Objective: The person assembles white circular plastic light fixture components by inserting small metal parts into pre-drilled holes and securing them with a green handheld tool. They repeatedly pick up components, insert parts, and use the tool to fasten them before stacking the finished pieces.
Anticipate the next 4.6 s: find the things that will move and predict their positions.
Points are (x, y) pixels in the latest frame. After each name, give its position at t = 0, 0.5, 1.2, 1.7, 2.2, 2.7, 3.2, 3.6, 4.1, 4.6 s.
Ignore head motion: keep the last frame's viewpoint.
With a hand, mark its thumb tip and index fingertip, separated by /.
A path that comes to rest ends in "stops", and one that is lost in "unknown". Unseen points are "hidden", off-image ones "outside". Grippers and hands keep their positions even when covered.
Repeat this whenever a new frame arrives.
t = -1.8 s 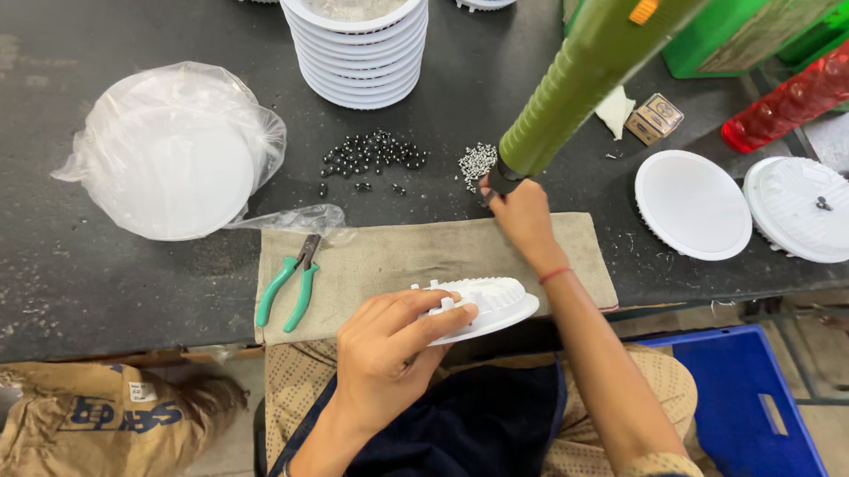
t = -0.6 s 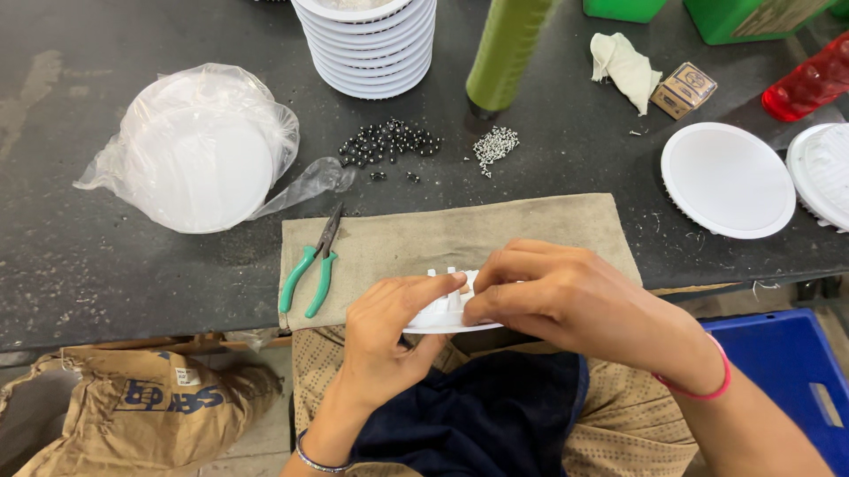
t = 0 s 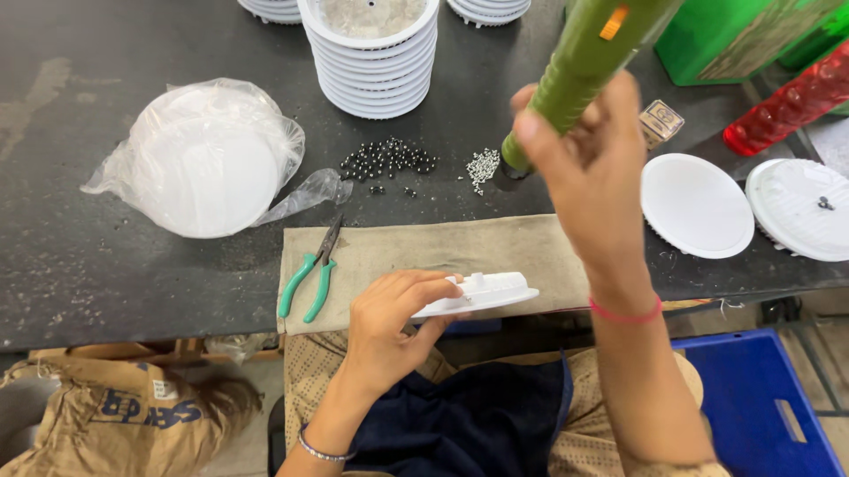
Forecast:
white round ribbed fixture housing: (472, 294) (483, 294) (485, 291) (478, 293) (476, 287) (457, 311) (418, 275) (434, 271) (447, 314) (447, 316)
green electric screwdriver: (584, 66) (674, 241) (675, 230) (677, 234) (690, 160) (638, 83) (535, 73) stops
left hand: (449, 314)/(453, 290) (458, 316)/(469, 285) (463, 314)/(471, 284) (461, 308)/(445, 260) (456, 306)/(454, 247) (415, 326)/(431, 293) (361, 289)/(337, 254) (404, 282)/(360, 230) (426, 334)/(447, 316) (423, 339)/(453, 321)
right hand: (527, 125)/(562, 80) (683, 227)/(638, 243) (620, 215)/(606, 235) (608, 225)/(600, 244) (567, 180)/(575, 218) (558, 93)/(571, 131) (540, 271)/(535, 225) (466, 305)/(475, 274) (491, 332)/(466, 294) (495, 338)/(469, 297)

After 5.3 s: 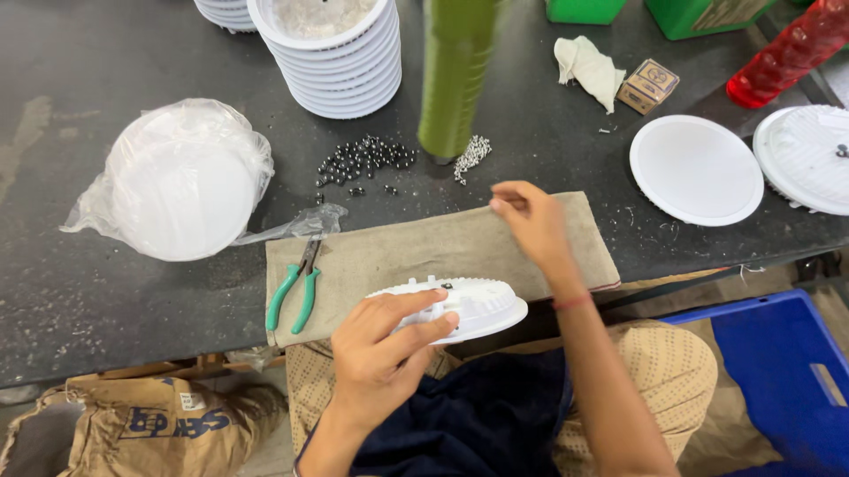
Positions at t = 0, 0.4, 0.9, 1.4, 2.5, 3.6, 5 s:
white round ribbed fixture housing: (451, 310) (443, 310) (434, 317) (430, 322) (436, 310) (450, 298) (443, 303)
green electric screwdriver: (455, 73) (455, 73) (455, 73) (455, 73) (455, 73) (695, 207) (665, 164)
left hand: (434, 335)/(449, 321) (435, 341)/(446, 325) (430, 342)/(438, 325) (432, 341)/(427, 314) (433, 330)/(421, 306) (442, 312)/(440, 287) (451, 310)/(413, 239)
right hand: (492, 202)/(495, 188) (467, 185)/(467, 179) (494, 203)/(490, 192) (474, 335)/(455, 325) (541, 221)/(534, 169) (594, 216)/(580, 231) (524, 198)/(546, 222)

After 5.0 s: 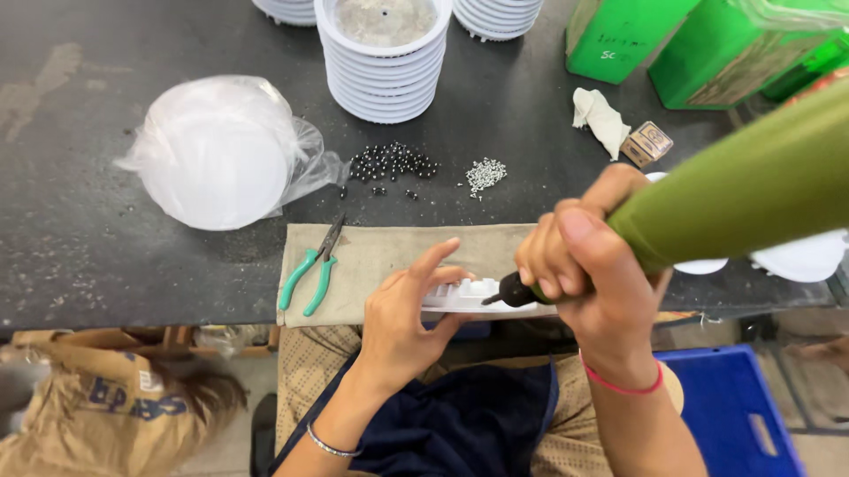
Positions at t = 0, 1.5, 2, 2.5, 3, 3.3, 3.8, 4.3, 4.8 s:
white round ribbed fixture housing: (480, 298) (486, 333) (695, 227) (683, 215) stops
green electric screwdriver: (690, 205) (505, 160) stops
white round ribbed fixture housing: (801, 257) (801, 257) (801, 257) (801, 257) (801, 257) (807, 226) (810, 230) (829, 230) (829, 230)
left hand: (468, 312)/(451, 240) (463, 388)/(491, 385) (465, 368)/(483, 316) (511, 319)/(532, 291) (564, 255)/(574, 238) (562, 254)/(569, 241) (564, 252)/(569, 246) stops
right hand: (580, 214)/(593, 237) (538, 336)/(490, 331) (719, 251)/(718, 242) (697, 239)/(713, 251) (796, 271)/(801, 279) (789, 273)/(778, 271) (793, 279)/(777, 268) (817, 284)/(803, 275) (807, 279)/(801, 271)

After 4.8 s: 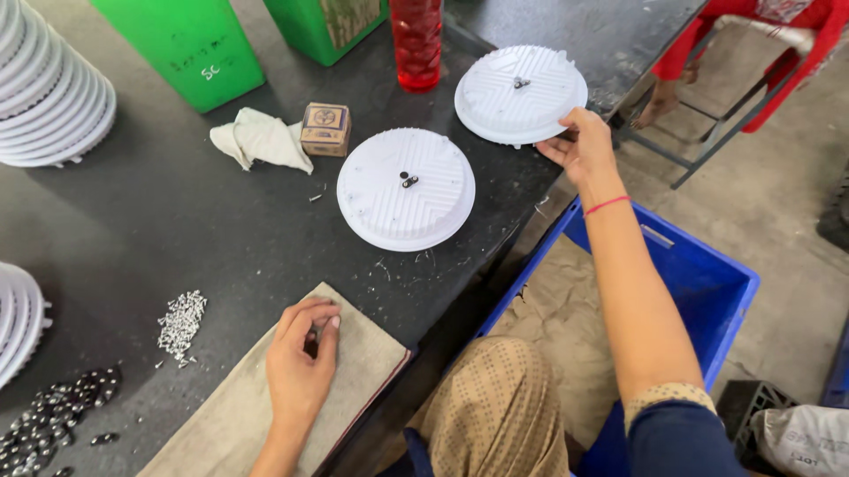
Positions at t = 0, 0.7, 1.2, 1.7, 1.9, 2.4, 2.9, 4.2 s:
white round ribbed fixture housing: (406, 187) (406, 187) (406, 187) (405, 188) (406, 195) (510, 123) (562, 69) (550, 30)
white round ribbed fixture housing: (520, 94) (575, 20) (563, 16) stops
white round smooth-faced fixture: (406, 201) (406, 201) (406, 201) (409, 203) (410, 209) (513, 137) (563, 83) (553, 45)
right hand: (568, 117)/(561, 110) (604, 33)/(607, 22) (592, 33)/(609, 36) (478, 168)/(474, 175) (481, 178)/(471, 184) (578, 141)/(564, 137) (614, 87)/(601, 80) (612, 30)/(642, 17)

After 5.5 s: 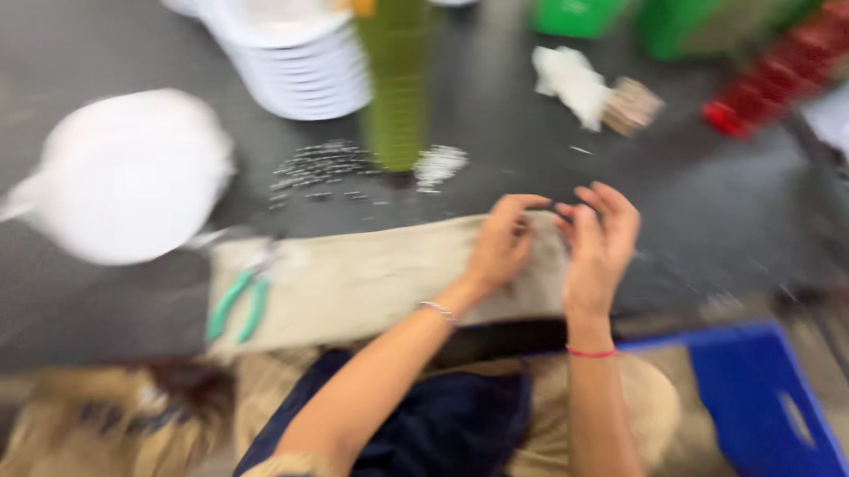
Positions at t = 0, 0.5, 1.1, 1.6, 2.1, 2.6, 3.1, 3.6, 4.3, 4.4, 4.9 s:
white round ribbed fixture housing: (279, 13) (279, 13) (279, 13) (279, 13) outside outside (237, 99) (349, 263) (381, 287) stops
teal-handled pliers: (245, 294) (245, 294) (240, 285) (223, 278) (233, 283) stops
left hand: (530, 228)/(545, 200) (398, 278)/(376, 250) (282, 284)/(287, 251) (262, 256)/(258, 234) (338, 49)/(325, 27) (284, 26)/(287, 8) (191, 140)/(183, 120) (264, 274)/(278, 270) (412, 206)/(414, 194) (398, 195)/(396, 175) (390, 352)/(365, 269)
right hand: (582, 216)/(598, 194) (562, 215)/(568, 209) (565, 215)/(567, 216) (559, 215)/(560, 211) (551, 215)/(549, 212) (545, 215)/(541, 211) (545, 215)/(541, 212) stops

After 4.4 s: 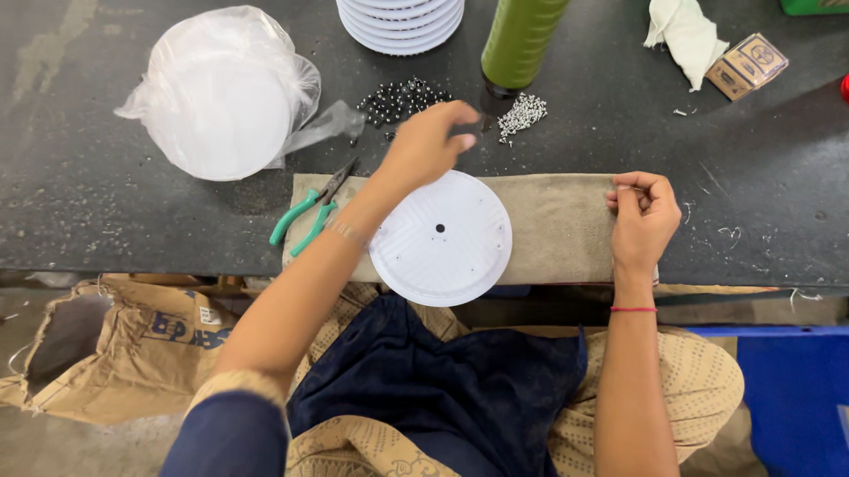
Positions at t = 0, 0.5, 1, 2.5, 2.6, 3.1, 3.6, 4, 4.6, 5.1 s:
green electric screwdriver: (520, 42) (520, 42) outside (579, 99) (556, 108) (544, 126) (525, 117) (535, 122) (530, 124) (520, 124)
white round ribbed fixture housing: (440, 237) (448, 233) (453, 225) (436, 222) (436, 222) (430, 219) stops
small black plastic clip: hidden hidden hidden (407, 159) (394, 178) (390, 189) stops
left hand: (472, 143)/(471, 122) (449, 300)/(435, 215) (463, 293)/(435, 214) (407, 166)/(394, 160) (398, 182)/(386, 172) (392, 195)/(385, 185) stops
right hand: (626, 181)/(622, 179) (626, 186)/(623, 184) (521, 69)/outside (500, 134)/(513, 155) (492, 136)/(505, 158) (492, 150)/(501, 167) (485, 147)/(497, 161) (496, 146)/(505, 162) (493, 152)/(500, 168) (483, 145)/(495, 161)

